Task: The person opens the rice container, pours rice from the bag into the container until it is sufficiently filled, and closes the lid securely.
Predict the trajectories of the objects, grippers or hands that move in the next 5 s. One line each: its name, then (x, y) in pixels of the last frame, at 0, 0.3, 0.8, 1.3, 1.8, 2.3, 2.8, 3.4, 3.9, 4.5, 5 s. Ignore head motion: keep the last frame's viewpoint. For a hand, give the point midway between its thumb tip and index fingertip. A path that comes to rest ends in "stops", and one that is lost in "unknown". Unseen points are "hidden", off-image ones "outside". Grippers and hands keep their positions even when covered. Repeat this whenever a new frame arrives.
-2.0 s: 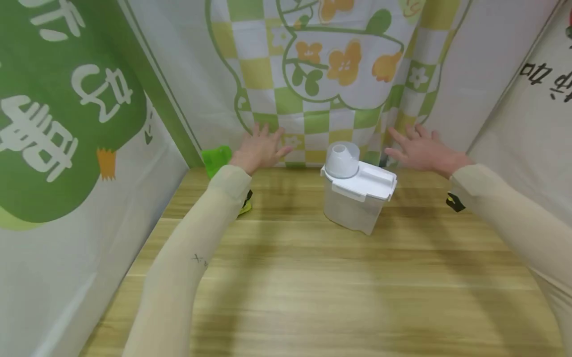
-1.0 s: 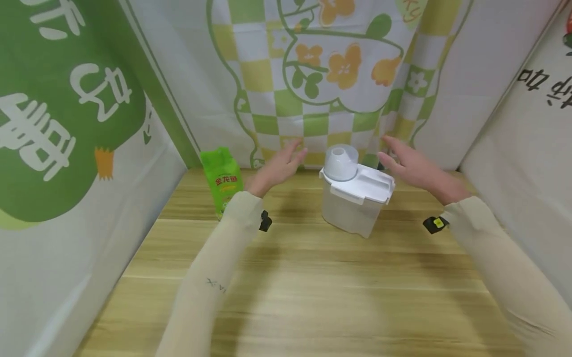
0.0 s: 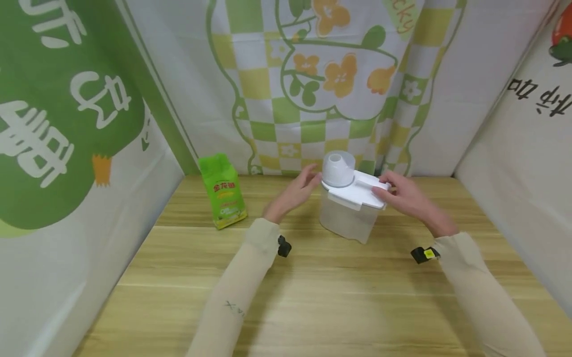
translucent plastic rice container: (349, 218) (349, 218) (348, 220) (340, 222) (328, 229) (325, 234) (324, 235) (323, 231) (320, 228) stops
white latching lid with measuring cup: (353, 185) (353, 185) (349, 187) (342, 190) (330, 198) (326, 203) (325, 203) (324, 199) (322, 196) stops
left hand: (311, 170) (314, 173) (315, 175) (309, 179) (302, 187) (299, 192) (298, 192) (295, 190) stops
right hand: (366, 189) (367, 188) (364, 187) (358, 188) (348, 193) (344, 198) (344, 194) (349, 212) (337, 218) (336, 213) (335, 212)

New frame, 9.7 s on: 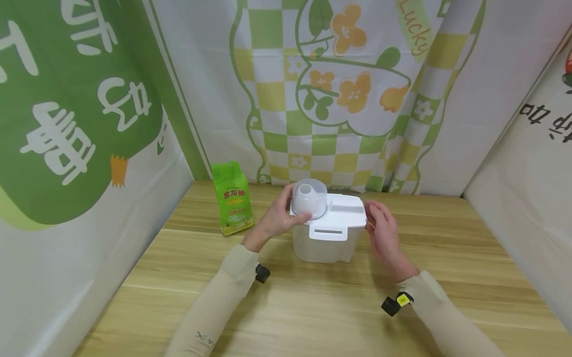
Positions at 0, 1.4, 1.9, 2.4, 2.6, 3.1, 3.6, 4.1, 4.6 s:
left hand: (299, 199) (291, 188) (290, 186) (292, 187) stops
right hand: (359, 203) (345, 212) stops

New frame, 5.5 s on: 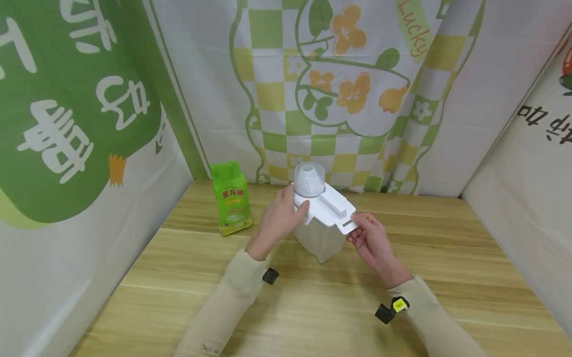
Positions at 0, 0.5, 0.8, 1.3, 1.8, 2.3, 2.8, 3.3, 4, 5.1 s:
white latching lid with measuring cup: (323, 201) (323, 203) (321, 205) (317, 206) (318, 206) (322, 207) (330, 211) stops
left hand: (294, 194) (301, 202) (308, 203) (312, 211) (309, 213) (313, 214) (314, 216) (309, 205) stops
right hand: (345, 217) (343, 220) (337, 226) (327, 233) (329, 233) (347, 217) (355, 209) (350, 211) (346, 212) (346, 213)

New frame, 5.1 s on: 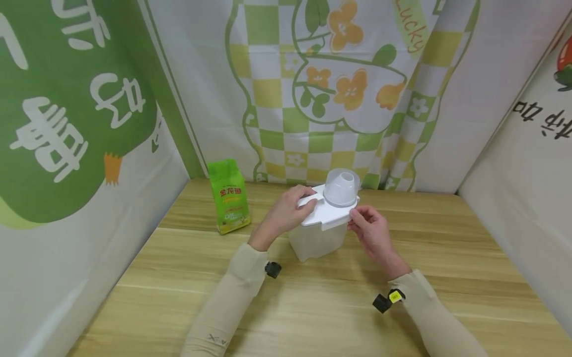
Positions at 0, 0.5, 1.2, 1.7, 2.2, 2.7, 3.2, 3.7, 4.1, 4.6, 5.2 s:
left hand: (308, 199) (306, 199) (306, 200) (306, 200) (306, 199) (304, 199) (302, 198) (302, 198) (301, 199) (295, 196) (291, 188)

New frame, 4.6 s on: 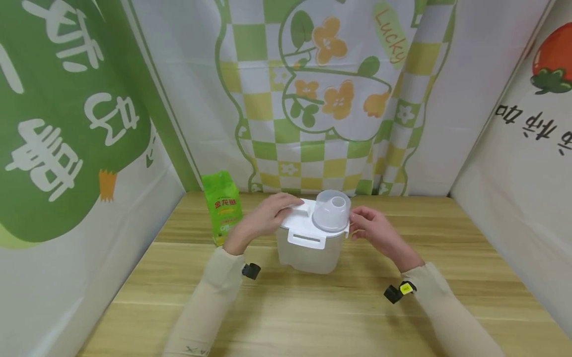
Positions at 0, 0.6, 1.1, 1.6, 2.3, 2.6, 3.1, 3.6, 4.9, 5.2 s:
translucent plastic rice container: (309, 251) (309, 249) (309, 249) (308, 249) (309, 248) (310, 248) (313, 250) (317, 249) (321, 248) (322, 246)
white latching lid with measuring cup: (313, 218) (312, 216) (311, 215) (311, 214) (311, 213) (312, 214) (315, 216) (320, 218) (335, 207) (355, 199)
left hand: (289, 205) (284, 197) (273, 193) (280, 210) (289, 222) (288, 223) (293, 225) stops
right hand: (339, 215) (338, 219) (338, 219) (338, 219) (339, 220) (339, 217) (338, 200) (326, 207) (342, 193) (365, 185)

